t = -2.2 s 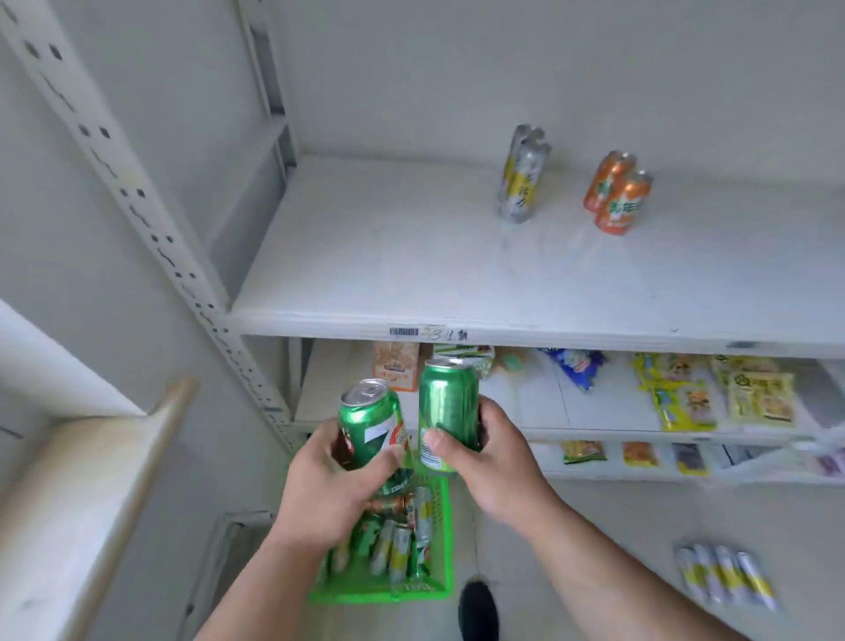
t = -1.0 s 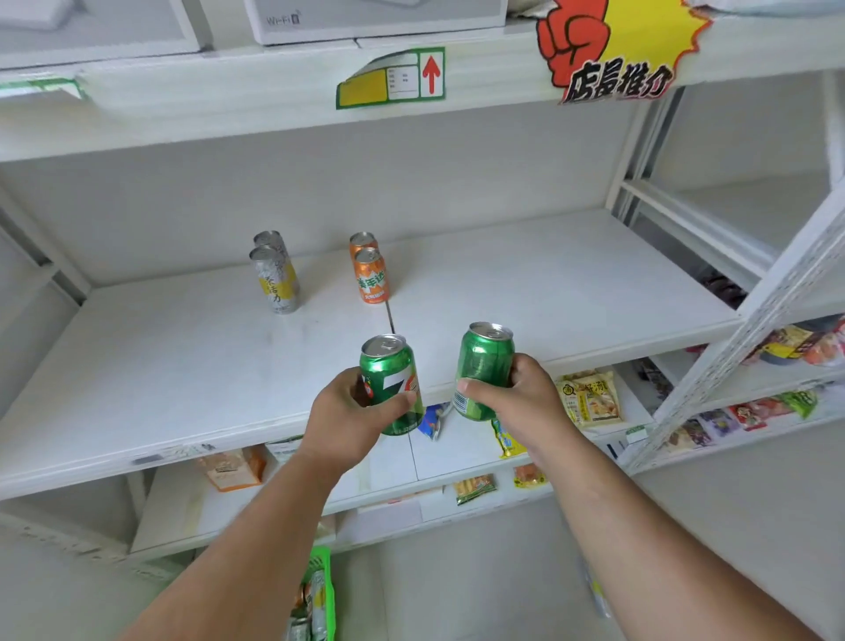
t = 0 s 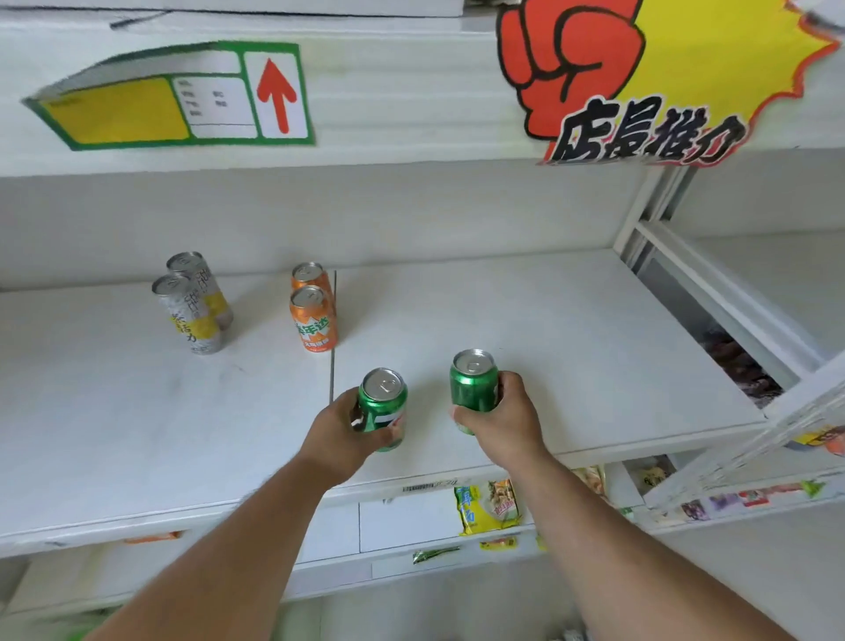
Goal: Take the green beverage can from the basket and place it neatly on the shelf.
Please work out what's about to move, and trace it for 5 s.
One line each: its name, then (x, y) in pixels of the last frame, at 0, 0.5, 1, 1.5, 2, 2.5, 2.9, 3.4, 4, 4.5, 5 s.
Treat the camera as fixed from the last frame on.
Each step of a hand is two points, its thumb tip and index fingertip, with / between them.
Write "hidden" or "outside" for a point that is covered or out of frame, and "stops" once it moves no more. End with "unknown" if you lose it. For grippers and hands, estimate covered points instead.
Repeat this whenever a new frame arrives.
green 7UP can: (383, 407) (400, 375) (399, 378) (400, 376) (398, 326) (397, 295) stops
green 7UP can: (474, 387) (486, 363) (476, 366) (477, 363) (477, 363) (477, 363) (477, 363) (477, 363) (423, 372) (427, 366) (427, 366)
left hand: (397, 435)/(384, 403) (413, 401)/(400, 367) (396, 412)/(381, 379) (379, 400)/(379, 382) (382, 359)/(382, 332) (386, 326)/(384, 296) (400, 376)/(393, 351) (444, 382)/(446, 341) (392, 425)/(408, 385) (422, 393)/(413, 344) (419, 420)/(410, 376)
right hand: (452, 409)/(484, 386) (456, 384)/(495, 363) (454, 399)/(484, 385) (427, 388)/(409, 394) (416, 334)/(403, 344) (411, 302)/(398, 307) (422, 353)/(410, 348) (502, 385)/(496, 378) (441, 382)/(412, 359) (451, 397)/(427, 386) (448, 377)/(426, 361)

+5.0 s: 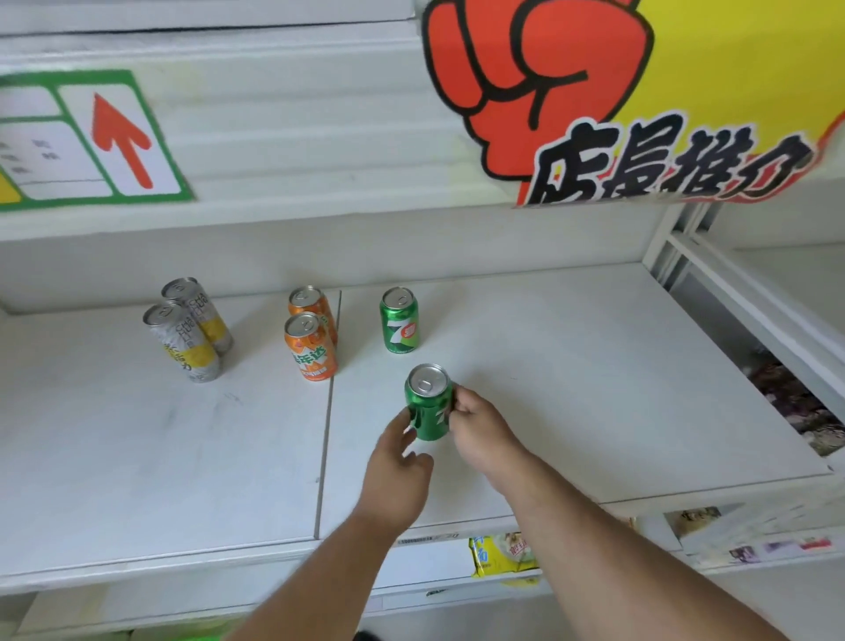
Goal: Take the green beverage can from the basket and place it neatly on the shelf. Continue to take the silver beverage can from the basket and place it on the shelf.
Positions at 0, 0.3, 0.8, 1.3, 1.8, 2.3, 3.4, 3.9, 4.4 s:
green 7UP can: (429, 402) (405, 382) (403, 353) stops
left hand: (417, 464)/(410, 413) (397, 418)/(389, 363) (391, 400)/(393, 356) (389, 392)/(372, 349) (349, 467)/(330, 420) outside outside outside outside
right hand: (452, 416)/(427, 398) (427, 408)/(400, 383) (426, 371)/(402, 359) (429, 377)/(404, 361) (386, 427)/(393, 398) (161, 634)/(201, 562) outside outside outside

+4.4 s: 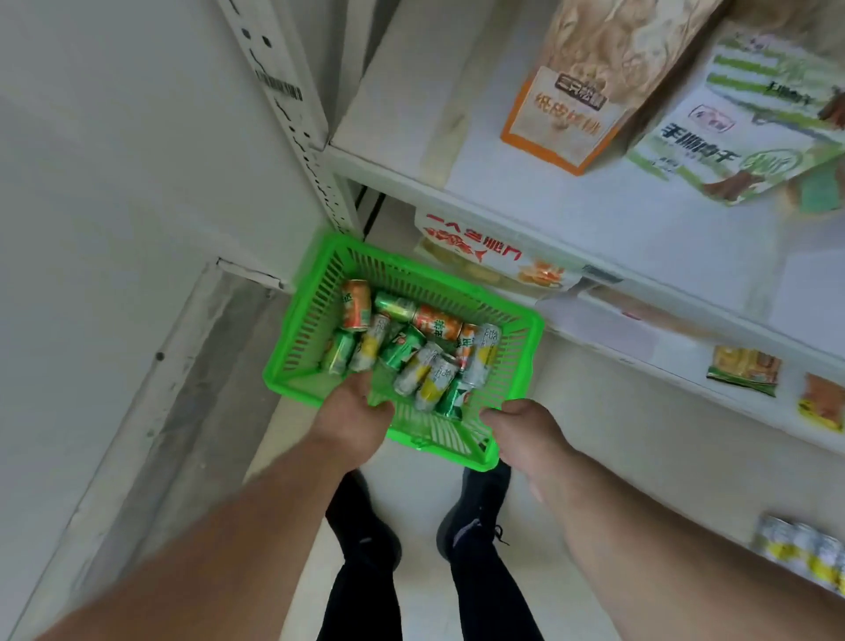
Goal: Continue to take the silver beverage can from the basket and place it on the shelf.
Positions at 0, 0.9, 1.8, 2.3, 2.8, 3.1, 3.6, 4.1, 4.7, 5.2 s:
slim silver and yellow can: (417, 369) (425, 361) (418, 366) (504, 350) hidden hidden hidden hidden hidden hidden
slim silver and yellow can: (436, 382) (443, 371) (446, 382) (577, 392) hidden hidden hidden hidden hidden hidden
left hand: (387, 400)/(368, 372) (423, 381)/(403, 373) (418, 388)/(397, 377) (486, 443)/(500, 361) unknown
right hand: (477, 413)/(497, 420) (426, 374)/(445, 382) (432, 380)/(441, 387) (545, 376)/(557, 365) unknown

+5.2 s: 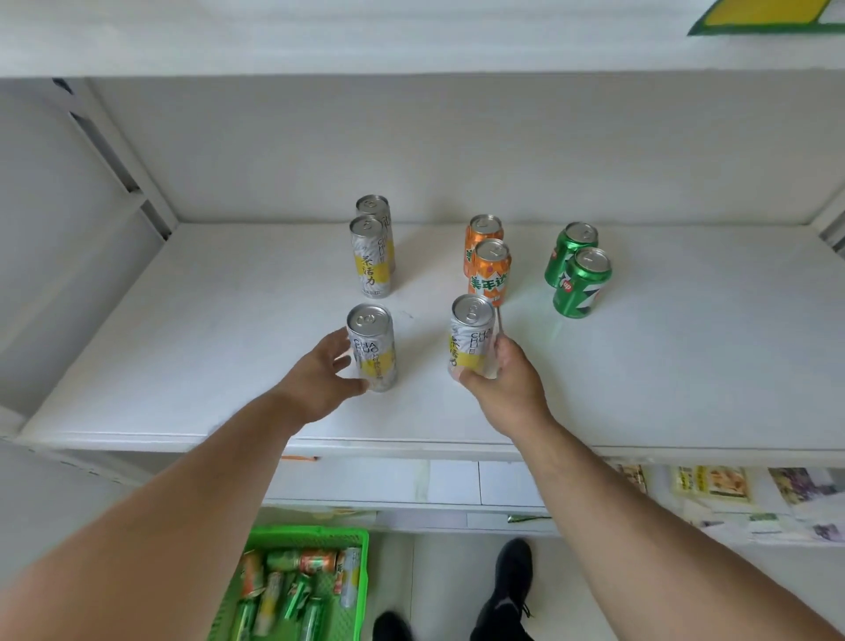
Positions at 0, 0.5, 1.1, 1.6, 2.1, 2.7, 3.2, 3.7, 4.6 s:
slim silver and yellow can: (372, 348) (374, 345) (381, 336) (377, 319) (372, 283) (370, 275) stops
slim silver and yellow can: (470, 338) (471, 335) (471, 335) (471, 335) (471, 335) (471, 335) (471, 335) (446, 337) (363, 338)
left hand: (369, 385)/(359, 333) (365, 393)/(363, 356) (357, 378)/(347, 342) (354, 361)/(363, 333) (354, 325)/(364, 296) (358, 329)/(357, 303) (426, 366)/(426, 339) (424, 382)/(450, 339) (348, 365)/(355, 339)
right hand: (454, 371)/(478, 346) (409, 374)/(398, 361) (402, 371)/(382, 360) (390, 341)/(390, 328) (379, 296)/(383, 288) (385, 306)/(393, 294) (492, 383)/(487, 376) (461, 352)/(439, 348) (382, 352)/(368, 350)

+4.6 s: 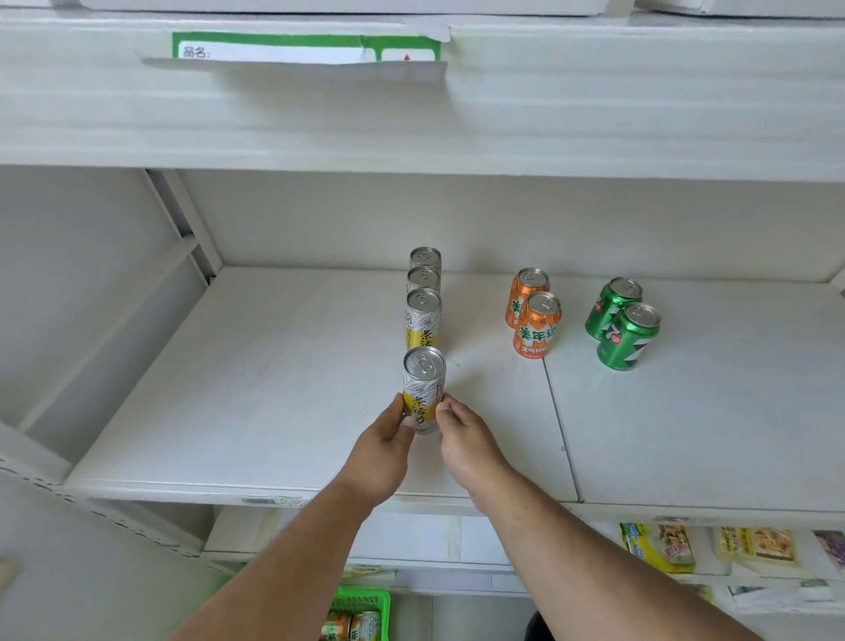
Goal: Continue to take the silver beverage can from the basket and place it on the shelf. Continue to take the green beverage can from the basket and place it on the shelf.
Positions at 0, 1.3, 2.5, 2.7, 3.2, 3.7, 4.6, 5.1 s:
slim silver and yellow can: (424, 390) (423, 359) stops
left hand: (412, 418)/(422, 392) (365, 426)/(354, 404) outside outside outside outside outside outside
right hand: (441, 404)/(424, 402) (425, 421)/(420, 424) outside outside outside outside outside outside

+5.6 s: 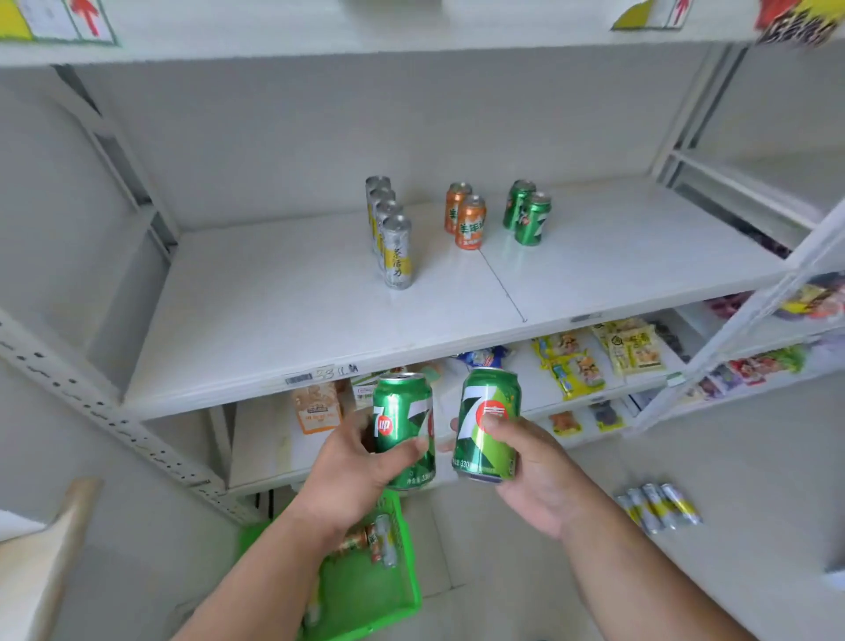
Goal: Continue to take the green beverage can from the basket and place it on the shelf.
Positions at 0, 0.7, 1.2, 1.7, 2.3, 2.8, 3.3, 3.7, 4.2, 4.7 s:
green 7UP can: (404, 431) (584, 314) (569, 279) (580, 263) (571, 263) (579, 256) (559, 234) (548, 227) (545, 221) (545, 221)
green 7UP can with lime patch: (486, 424) (655, 308) (640, 275) (627, 257) (622, 249) stops
left hand: (428, 444)/(409, 424) (601, 327)/(584, 312) (584, 296)/(566, 274) (595, 280)/(569, 259) (577, 289)/(555, 261) (569, 277)/(563, 266) (553, 259)/(547, 243) (540, 248)/(533, 238) (540, 243)/(521, 234) (601, 268)/(585, 258)
right hand: (474, 430)/(457, 419) (641, 315)/(642, 298) (629, 282)/(626, 272) (621, 269)/(618, 251) (627, 264)/(629, 251) (598, 268)/(581, 264) (572, 247)/(556, 239) (561, 239)/(546, 230) (560, 231)/(546, 223) (660, 253)/(654, 249)

